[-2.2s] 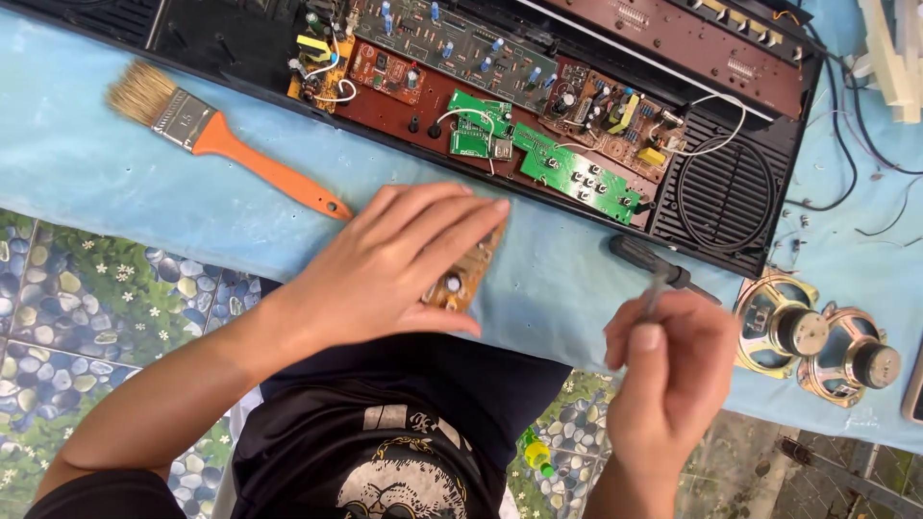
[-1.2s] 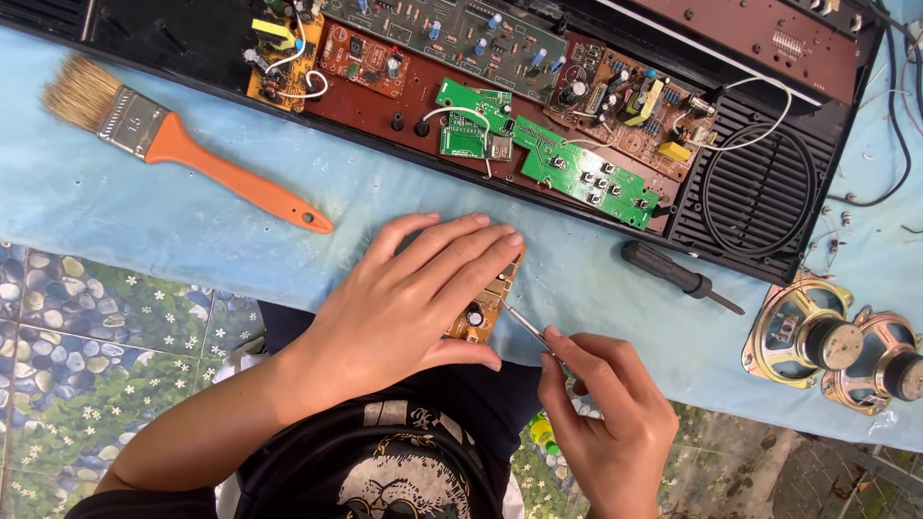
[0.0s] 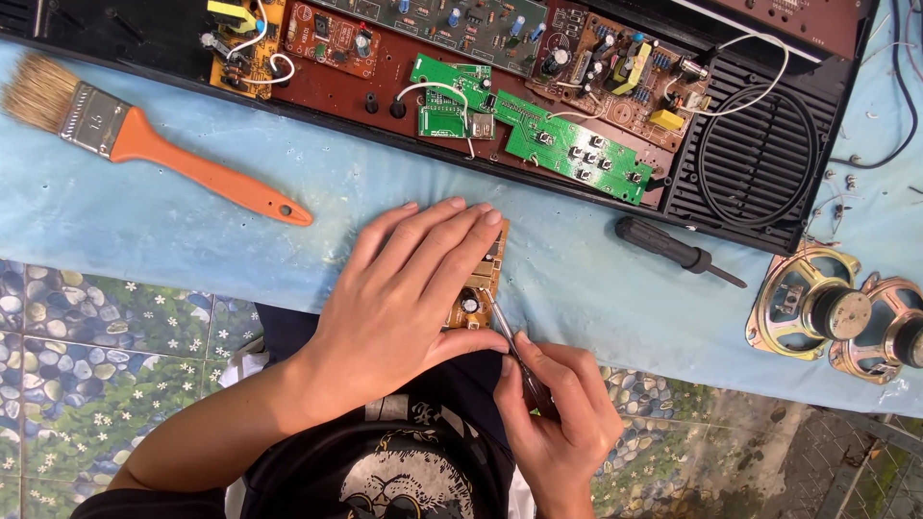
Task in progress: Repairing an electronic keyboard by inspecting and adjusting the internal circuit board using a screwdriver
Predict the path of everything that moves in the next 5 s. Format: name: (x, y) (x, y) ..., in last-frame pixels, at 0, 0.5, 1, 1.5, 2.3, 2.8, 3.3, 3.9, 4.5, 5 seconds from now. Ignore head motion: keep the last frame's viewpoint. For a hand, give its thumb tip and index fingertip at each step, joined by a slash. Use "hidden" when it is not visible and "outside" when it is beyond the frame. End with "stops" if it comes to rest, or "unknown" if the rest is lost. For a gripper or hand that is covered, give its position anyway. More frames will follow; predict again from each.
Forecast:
clear-handled screwdriver: (522, 363) (528, 360) (518, 356) (524, 357) (519, 353) (534, 347) (556, 347) (561, 334) (558, 333) (537, 355)
left hand: (517, 342)/(493, 216) (516, 345)/(494, 216) (516, 343)/(495, 218) (518, 343)/(494, 215) (519, 342)/(494, 217) (518, 339)/(493, 215) (499, 340)/(500, 216) (493, 338)/(505, 215) stops
right hand: (509, 354)/(519, 344) (521, 358)/(528, 347) (512, 358)/(520, 346) (520, 356)/(525, 346) (516, 355)/(522, 344) (526, 356)/(536, 337) (562, 360)/(556, 336) (558, 332)/(555, 337) (565, 342)/(561, 337) (543, 363)/(541, 352)

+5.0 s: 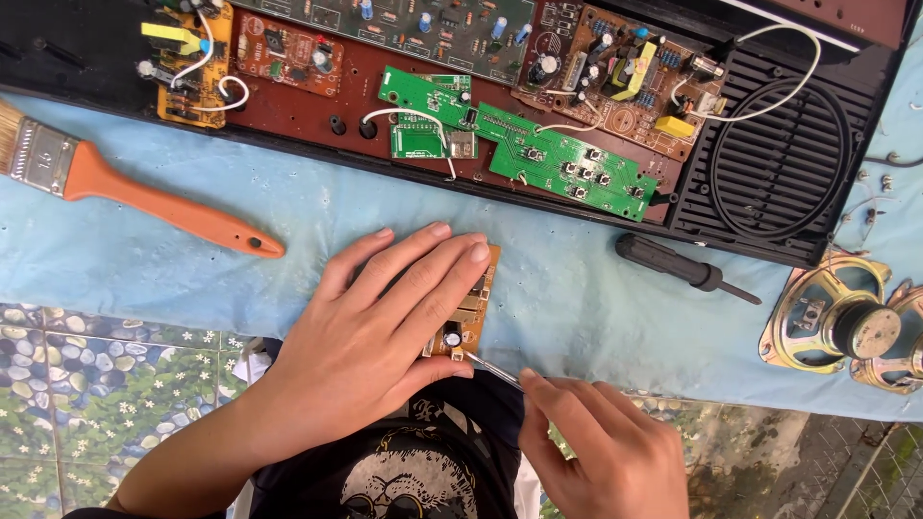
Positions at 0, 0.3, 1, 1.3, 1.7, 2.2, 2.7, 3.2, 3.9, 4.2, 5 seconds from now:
small brown circuit board with knob: (464, 313) (463, 313) (461, 313) (465, 311) (467, 318) (462, 324) (463, 326) (455, 334) (450, 331) (449, 337) (453, 325)
clear-handled screwdriver: (525, 388) (531, 386) (545, 369) (542, 363) (495, 389) (518, 381) (467, 390) (494, 380) (432, 394) (434, 400) (437, 454)
left hand: (477, 370)/(482, 252) (478, 369)/(480, 251) (481, 371)/(477, 253) (481, 371)/(484, 255) (485, 365)/(486, 255) (479, 367)/(479, 254) (458, 351)/(480, 256) (465, 372)/(468, 258) (462, 369)/(460, 261) (475, 369)/(459, 264) (479, 371)/(465, 256)
right hand: (531, 394)/(528, 385) (529, 403)/(511, 378) (550, 363)/(530, 353) (538, 367)/(536, 357) (502, 407)/(504, 392) (511, 359)/(520, 377) (475, 410)/(488, 395) (492, 385)/(534, 426) (439, 412)/(486, 415) (435, 392)/(457, 444) outside

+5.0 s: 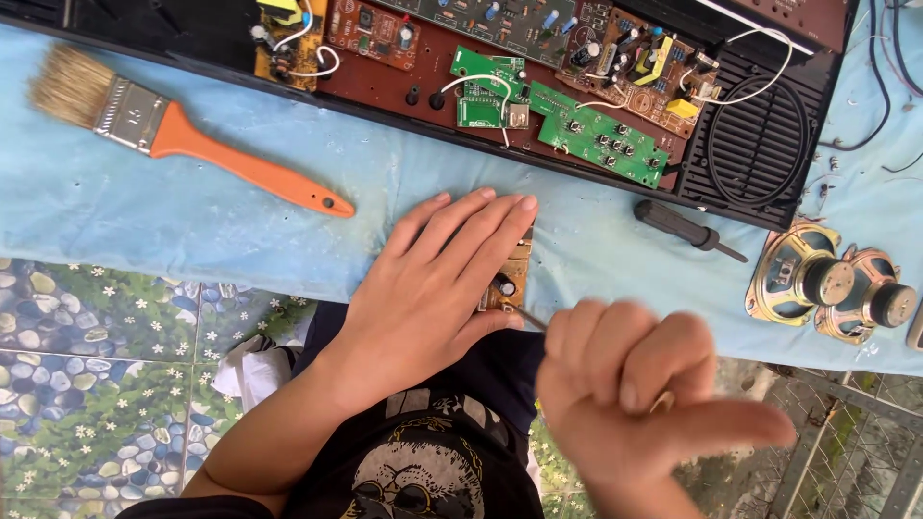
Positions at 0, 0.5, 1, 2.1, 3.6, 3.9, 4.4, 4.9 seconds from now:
small brown circuit board with knob: (509, 274) (512, 266) (508, 275) (511, 272) (520, 267) (547, 256) stops
clear-handled screwdriver: (555, 334) (548, 346) (542, 356) (515, 373) (720, 353) (726, 307) (657, 242) (649, 234)
left hand: (527, 319)/(527, 207) (516, 272)/(528, 201) (517, 320)/(523, 208) (520, 324)/(528, 211) (486, 302)/(513, 238) (536, 276)/(530, 252) (559, 298)/(538, 235) (553, 307)/(533, 249)
right hand: (770, 440)/(633, 402) (582, 350)/(545, 390) (681, 491)/(592, 466) (495, 468)/(511, 484) (908, 437)/(825, 405) outside/(822, 371) (834, 232)/(738, 271) (826, 225)/(732, 251)

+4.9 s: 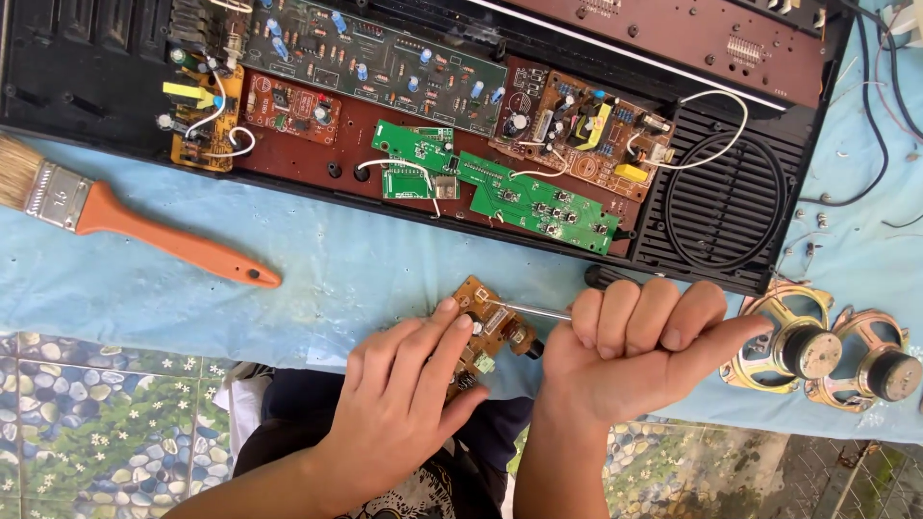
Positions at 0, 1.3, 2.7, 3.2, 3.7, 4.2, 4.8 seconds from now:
small brown circuit board with knob: (476, 332) (477, 326) (468, 332) (453, 344) (462, 337) (465, 335) (465, 328)
clear-handled screwdriver: (577, 319) (612, 327) (579, 367) (569, 369) (571, 368) (576, 357) (535, 354)
left hand: (487, 383)/(466, 322) (471, 374)/(485, 340) (472, 392)/(478, 350) (470, 367)/(439, 308) (465, 362)/(442, 269) (479, 359)/(447, 291) (460, 343)/(452, 324)
right hand: (757, 331)/(664, 344) (673, 317)/(653, 331) (616, 365)/(540, 345) (619, 377)/(531, 343) (606, 365)/(529, 343) (604, 350)/(536, 334) (606, 376)/(527, 348)

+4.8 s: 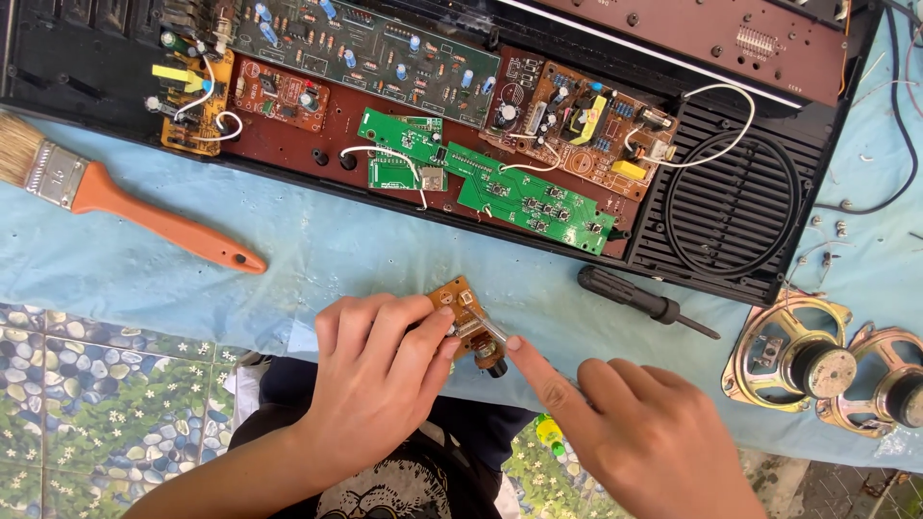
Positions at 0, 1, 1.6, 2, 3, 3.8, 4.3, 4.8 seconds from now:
small brown circuit board with knob: (457, 321) (457, 318) (459, 317) (459, 321) (457, 331) (435, 361) (435, 361) (430, 371)
clear-handled screwdriver: (526, 352) (527, 330) (531, 326) (535, 344) (537, 345) (651, 350) (692, 368) (624, 374)
left hand: (451, 337)/(444, 317) (454, 335)/(445, 315) (456, 333)/(445, 314) (456, 341)/(444, 322) (471, 360)/(444, 334) (419, 320)/(413, 320) (551, 428)/(545, 296) (439, 413)/(427, 323)
right hand: (599, 378)/(517, 345) (559, 356)/(517, 325) (551, 358)/(517, 319) (553, 381)/(529, 327) (543, 370)/(535, 327) (661, 385)/(640, 330) (697, 405)/(684, 345) (611, 405)/(609, 375)

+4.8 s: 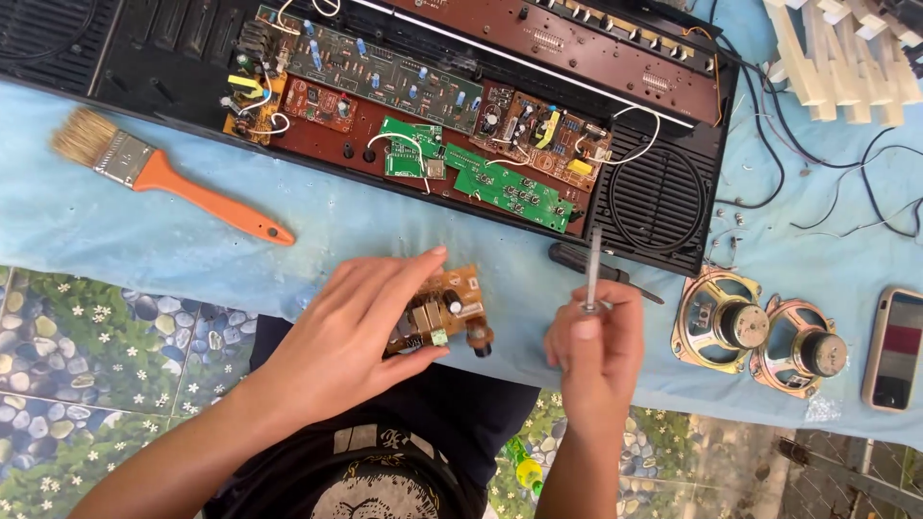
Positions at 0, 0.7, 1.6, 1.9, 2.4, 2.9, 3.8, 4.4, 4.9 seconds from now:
small brown circuit board with knob: (437, 310) (684, 60) outside outside outside outside (540, 15) outside (513, 36)
clear-handled screwdriver: (591, 297) (791, 65) (631, 80) (625, 82) (628, 76) (610, 72) (632, 92) (612, 80) (771, 28)
left hand: (444, 351)/(439, 255) (631, 82)/outside (506, 27)/outside (506, 24)/outside (494, 18)/outside (478, 9)/outside (495, 42)/outside (475, 32)/outside (477, 70)/outside
right hand: (584, 317)/(580, 305) (771, 105)/(738, 89) (643, 95)/(654, 63) (637, 90)/(640, 56) (644, 87)/(646, 54) (617, 81)/(621, 41) (638, 94)/(638, 77) (621, 85)/(617, 64) (767, 36)/(767, 25)

